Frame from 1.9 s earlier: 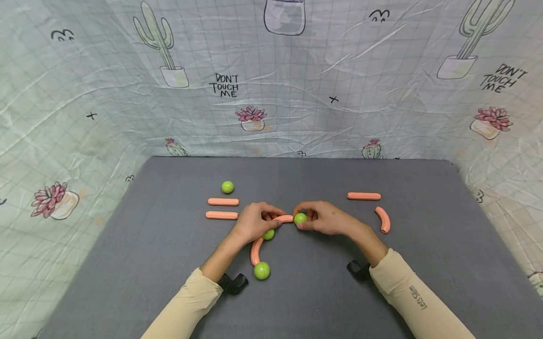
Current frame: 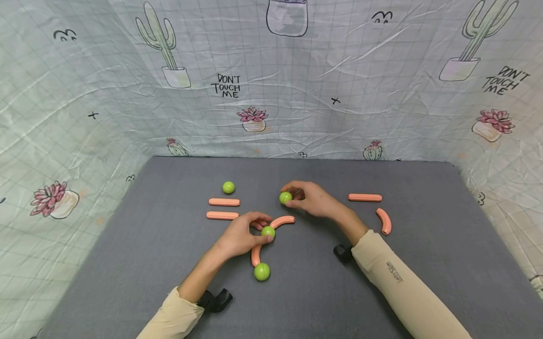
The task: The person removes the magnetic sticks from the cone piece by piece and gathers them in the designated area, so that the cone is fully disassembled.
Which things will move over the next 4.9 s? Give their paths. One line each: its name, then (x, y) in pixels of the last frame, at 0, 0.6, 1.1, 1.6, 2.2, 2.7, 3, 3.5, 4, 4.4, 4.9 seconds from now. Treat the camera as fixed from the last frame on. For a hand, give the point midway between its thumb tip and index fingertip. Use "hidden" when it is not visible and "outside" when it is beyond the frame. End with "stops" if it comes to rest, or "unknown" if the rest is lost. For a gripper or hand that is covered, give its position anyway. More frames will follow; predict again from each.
green magnetic ball: (286, 198) (274, 195) (266, 192) (257, 190) (250, 187) stops
curved pink magnetic stick: (283, 219) (283, 219) (283, 219) (284, 219) (285, 219) (286, 220) (286, 221) (287, 219) (289, 217) (294, 219) (298, 219)
green magnetic ball: (268, 233) (268, 232) (269, 232) (269, 232) (269, 231) (270, 233) (270, 232) (271, 229) (273, 225) (277, 223) (280, 222)
curved pink magnetic stick: (255, 252) (256, 252) (256, 252) (256, 250) (256, 250) (256, 251) (256, 250) (256, 247) (256, 244) (263, 226) (267, 225)
green magnetic ball: (262, 271) (262, 271) (262, 270) (261, 269) (260, 268) (260, 270) (260, 269) (259, 265) (257, 258) (256, 252) (257, 249)
left hand: (271, 231) (269, 234) (269, 233) (269, 233) (270, 232) (270, 233) (271, 233) (272, 230) (273, 226) (275, 223) (279, 221)
right hand: (282, 199) (272, 196) (262, 192) (255, 191) (247, 187) (249, 188) (257, 190) (273, 197) (285, 214) (289, 221) (293, 224)

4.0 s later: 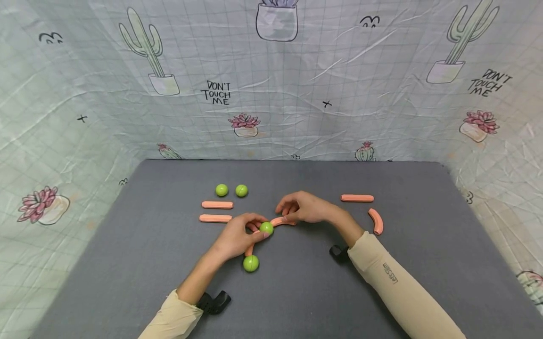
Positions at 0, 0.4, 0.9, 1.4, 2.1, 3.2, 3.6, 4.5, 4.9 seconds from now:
curved pink magnetic stick: (283, 220) (287, 222) (291, 222) (294, 223) (296, 225) (312, 224) (320, 223) (344, 224) (343, 222)
green magnetic ball: (266, 229) (270, 226) (274, 225) (276, 223) stops
curved pink magnetic stick: (249, 248) (257, 230) (260, 229) stops
green magnetic ball: (250, 263) (249, 256) (251, 253) stops
right hand: (278, 217) (282, 224) (287, 227) (289, 224) (293, 230) (307, 226) (312, 227) (336, 225) (333, 220)

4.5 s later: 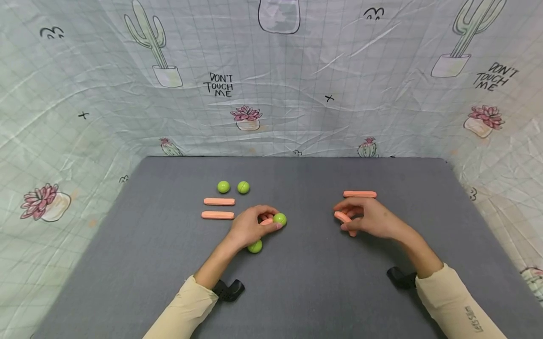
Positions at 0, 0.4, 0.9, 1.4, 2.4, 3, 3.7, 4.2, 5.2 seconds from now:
curved pink magnetic stick: (346, 219) (344, 218) (343, 219) (342, 222) (326, 222) (325, 226) (317, 229) (324, 223) (358, 210)
right hand: (337, 221) (335, 216) (337, 218) (338, 226) (338, 229) (328, 231) (311, 234) (319, 227) (348, 212)

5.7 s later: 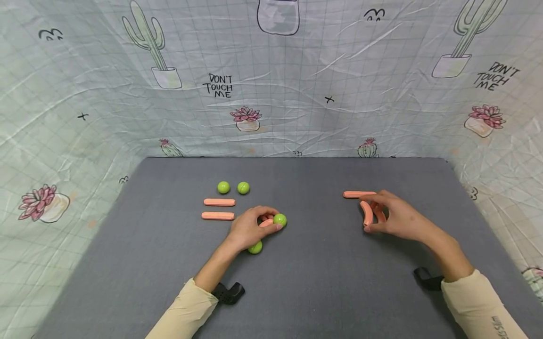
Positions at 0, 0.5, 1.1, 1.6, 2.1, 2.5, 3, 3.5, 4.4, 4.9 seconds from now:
green magnetic ball: (280, 220) (280, 220) (280, 222) (280, 222) (280, 223) (284, 223) (284, 223) (286, 225) (291, 222) (291, 204)
left hand: (278, 221) (278, 222) (278, 223) (272, 225) (269, 225) (272, 222) (268, 226) stops
right hand: (356, 212) (364, 221) (357, 218) (345, 213) (320, 218) (303, 222) (290, 225) (280, 229) (285, 225) (287, 207)

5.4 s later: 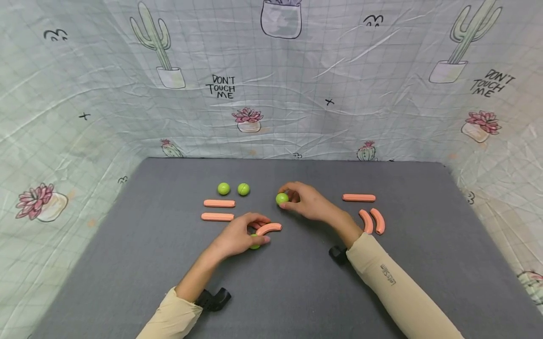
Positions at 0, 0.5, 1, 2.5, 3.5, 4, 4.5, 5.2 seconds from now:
green magnetic ball: (282, 199) (272, 194) (264, 194) stops
curved pink magnetic stick: (268, 228) (268, 227) (269, 227) (274, 226) (283, 226) (286, 226) (289, 225) (294, 229)
green magnetic ball: (255, 242) (254, 240) (254, 241) (257, 236) (265, 227) (267, 225) (270, 223) (273, 223)
right hand: (278, 202) (268, 196) (260, 195) (275, 202) (286, 232) stops

